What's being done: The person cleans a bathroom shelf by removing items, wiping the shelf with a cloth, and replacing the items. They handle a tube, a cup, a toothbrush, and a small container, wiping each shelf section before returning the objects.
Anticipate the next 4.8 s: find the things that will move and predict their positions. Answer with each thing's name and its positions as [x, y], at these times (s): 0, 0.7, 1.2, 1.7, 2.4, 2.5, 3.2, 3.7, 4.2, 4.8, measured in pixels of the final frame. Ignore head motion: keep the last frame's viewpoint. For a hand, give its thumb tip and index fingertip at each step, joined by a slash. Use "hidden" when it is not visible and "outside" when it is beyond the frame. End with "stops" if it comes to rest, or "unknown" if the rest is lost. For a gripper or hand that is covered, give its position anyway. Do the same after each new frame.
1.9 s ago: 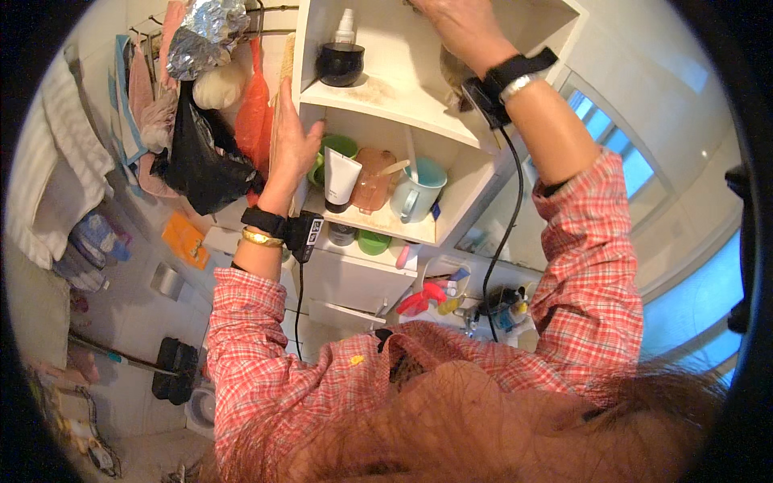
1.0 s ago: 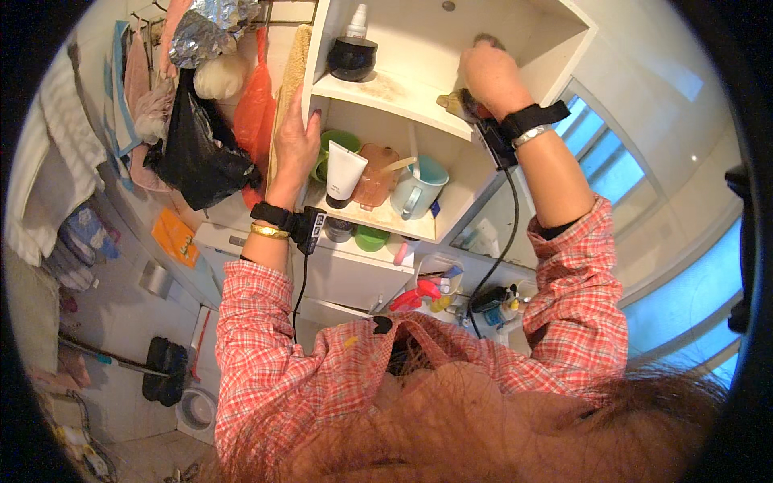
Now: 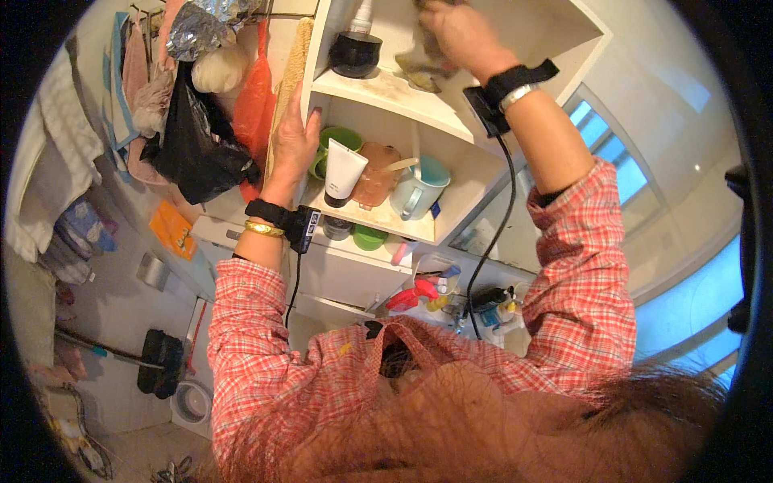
yellow-grey cleaning cloth: [425, 60] [472, 95] [551, 118] [484, 146] [475, 165] [478, 171] [455, 308] [456, 325] [452, 317] [458, 327]
translucent pink cup with toothbrush: [377, 174] [377, 174] [377, 174] [377, 174] [377, 174] [377, 174] [376, 173] [385, 176] [434, 153] [429, 82]
left hand: [316, 112]/[301, 79] [317, 112]/[302, 80] [318, 114]/[303, 78] [318, 112]/[301, 77] [315, 110]/[295, 77] [316, 110]/[295, 77] [373, 187]/[356, 182] [372, 196]/[368, 194] [347, 168]/[349, 165] [406, 39]/[403, 40]
right hand: [439, 31]/[431, 27] [493, 50]/[498, 47] [542, 49]/[543, 49] [480, 100]/[477, 100] [483, 117]/[484, 111] [489, 126]/[488, 118] [463, 305]/[454, 294] [456, 314]/[452, 305] [451, 315]/[447, 306] [458, 331]/[459, 325]

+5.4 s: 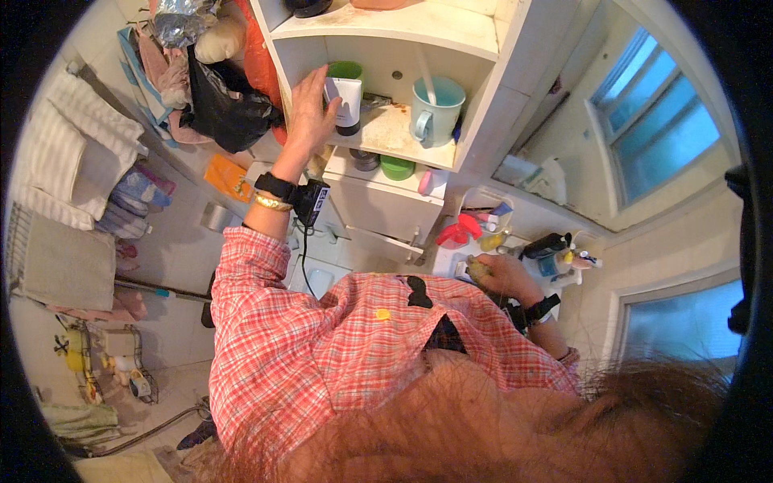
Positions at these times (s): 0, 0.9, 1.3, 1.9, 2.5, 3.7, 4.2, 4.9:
yellow-grey cleaning cloth: [478, 272] [477, 276] [481, 282] [477, 283] [472, 277] [470, 285] [466, 282] [442, 240]
white tube with black cap: [347, 104] [434, 5] [426, 4] [451, 18] stops
light blue mug with toothbrush: [436, 111] [436, 111] [436, 111] [430, 107] [412, 154] [497, 24] stops
green ribbed mug: [345, 72] [345, 72] [345, 72] [345, 72] [345, 72] [345, 72] [336, 85] [320, 176]
left hand: [336, 95]/[327, 62] outside outside [424, 125]/[411, 126] [337, 147]/[353, 163] [320, 69]/[315, 53] [334, 99]/[316, 81] [303, 186]/[305, 173]
right hand: [479, 275]/[479, 265] [476, 282]/[478, 270] [477, 292]/[482, 276] [477, 292]/[479, 278] [470, 290]/[474, 276] [466, 295]/[468, 283] [461, 292]/[465, 281] [436, 234]/[434, 209]

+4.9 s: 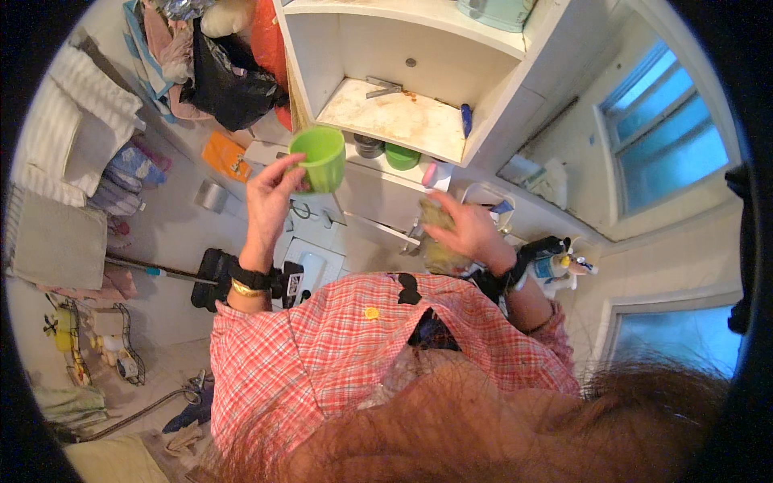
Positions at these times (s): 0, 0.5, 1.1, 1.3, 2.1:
yellow-grey cleaning cloth: [440, 235] [394, 147] [401, 255] [408, 245] [430, 190]
green ribbed mug: [318, 159] [319, 212] [382, 187] [387, 227] [402, 199]
metal nail clipper: [384, 87] [376, 137] [367, 199] [366, 203] [361, 215]
small dark blue container: [466, 118] [466, 118] [466, 118] [466, 118] [392, 146]
left hand: [299, 169]/[303, 156] [318, 217]/[322, 207] [358, 178]/[374, 170] [368, 189]/[379, 185] [377, 171]/[383, 165]
right hand: [434, 228]/[434, 203] [395, 91]/[396, 91] [377, 223]/[378, 216] [390, 213]/[382, 200] [421, 146]/[422, 140]

